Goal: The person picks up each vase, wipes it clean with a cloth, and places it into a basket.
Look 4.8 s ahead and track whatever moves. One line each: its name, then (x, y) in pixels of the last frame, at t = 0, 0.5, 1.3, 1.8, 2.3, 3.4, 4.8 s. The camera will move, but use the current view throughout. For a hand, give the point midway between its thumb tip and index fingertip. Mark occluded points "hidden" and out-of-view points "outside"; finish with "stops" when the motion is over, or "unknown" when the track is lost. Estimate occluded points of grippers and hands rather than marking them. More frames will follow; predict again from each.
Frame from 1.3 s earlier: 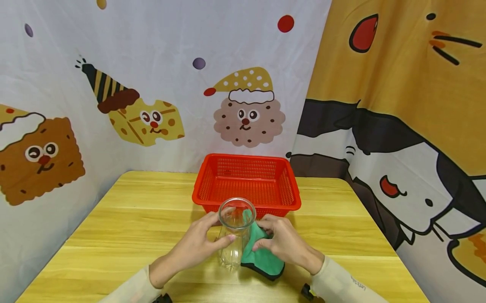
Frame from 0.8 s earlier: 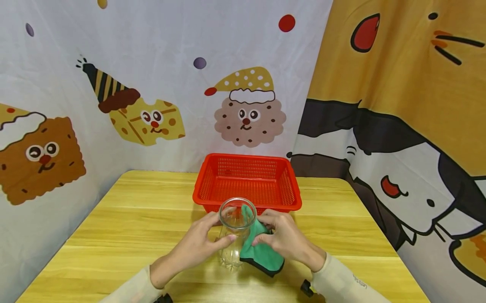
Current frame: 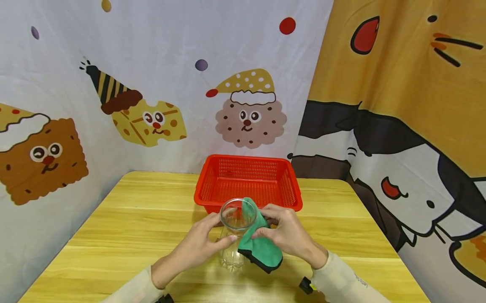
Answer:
green cloth with black trim: (259, 242) (261, 238) (262, 238) (266, 237) (270, 237) (274, 238) (275, 239)
right hand: (252, 228) (254, 222) (256, 222) (261, 223) (267, 223) (270, 225) (272, 226)

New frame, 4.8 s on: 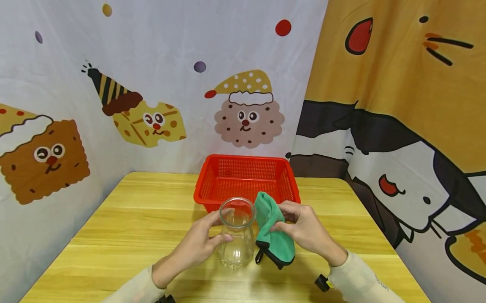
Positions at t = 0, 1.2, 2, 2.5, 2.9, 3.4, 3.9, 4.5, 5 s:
green cloth with black trim: (273, 236) (271, 238) (267, 238) (265, 238) (262, 236) (259, 234) (256, 235) stops
right hand: (270, 222) (267, 226) (263, 225) (261, 224) (257, 221) (253, 219) (252, 223) (251, 226) (249, 230)

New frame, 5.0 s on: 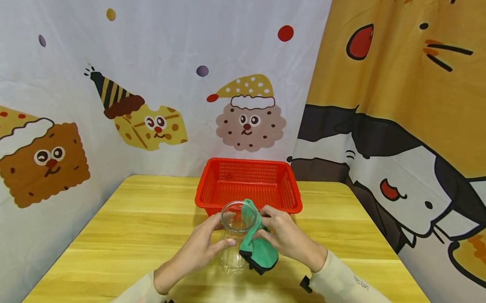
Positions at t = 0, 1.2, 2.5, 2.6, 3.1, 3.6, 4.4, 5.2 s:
green cloth with black trim: (258, 243) (259, 251) (265, 261) (265, 261) (266, 262) (266, 261) (267, 261) (263, 250)
right hand: (252, 234) (254, 242) (254, 255) (255, 256) (253, 253) (252, 251) (254, 246) (253, 236)

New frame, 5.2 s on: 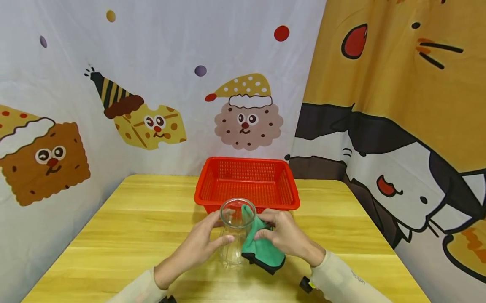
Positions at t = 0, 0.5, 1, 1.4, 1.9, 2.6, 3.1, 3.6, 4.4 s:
green cloth with black trim: (261, 246) (260, 239) (261, 234) (260, 234) (258, 234) (257, 236) (258, 240) (260, 247) (265, 256)
right hand: (251, 232) (253, 225) (255, 220) (255, 221) (254, 221) (252, 225) (251, 231) (254, 239) (255, 253)

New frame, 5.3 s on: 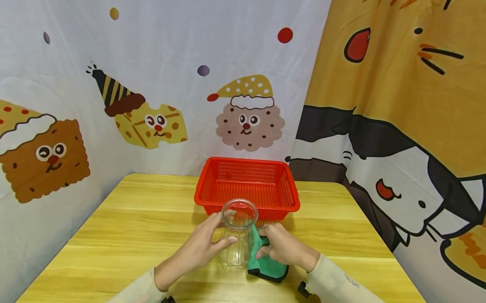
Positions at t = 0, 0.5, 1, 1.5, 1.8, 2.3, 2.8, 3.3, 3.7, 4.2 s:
green cloth with black trim: (265, 258) (265, 258) (264, 255) (262, 250) (260, 245) (261, 240) (263, 237) (260, 237) stops
right hand: (255, 255) (254, 252) (254, 244) (254, 238) (254, 232) (254, 226) (259, 221) (258, 223) stops

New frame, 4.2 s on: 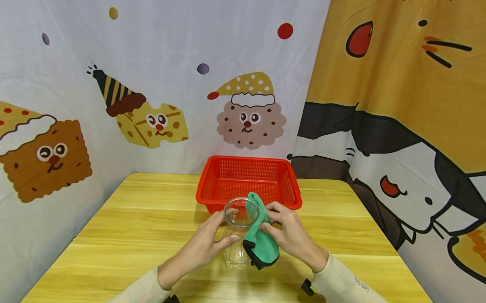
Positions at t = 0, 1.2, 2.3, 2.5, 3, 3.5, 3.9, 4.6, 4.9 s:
green cloth with black trim: (260, 236) (261, 246) (266, 257) (267, 258) (268, 260) (268, 260) (267, 259) (266, 257) (265, 255)
right hand: (257, 222) (262, 243) (260, 251) (260, 253) (258, 254) (258, 255) (260, 254) (256, 246) (255, 243)

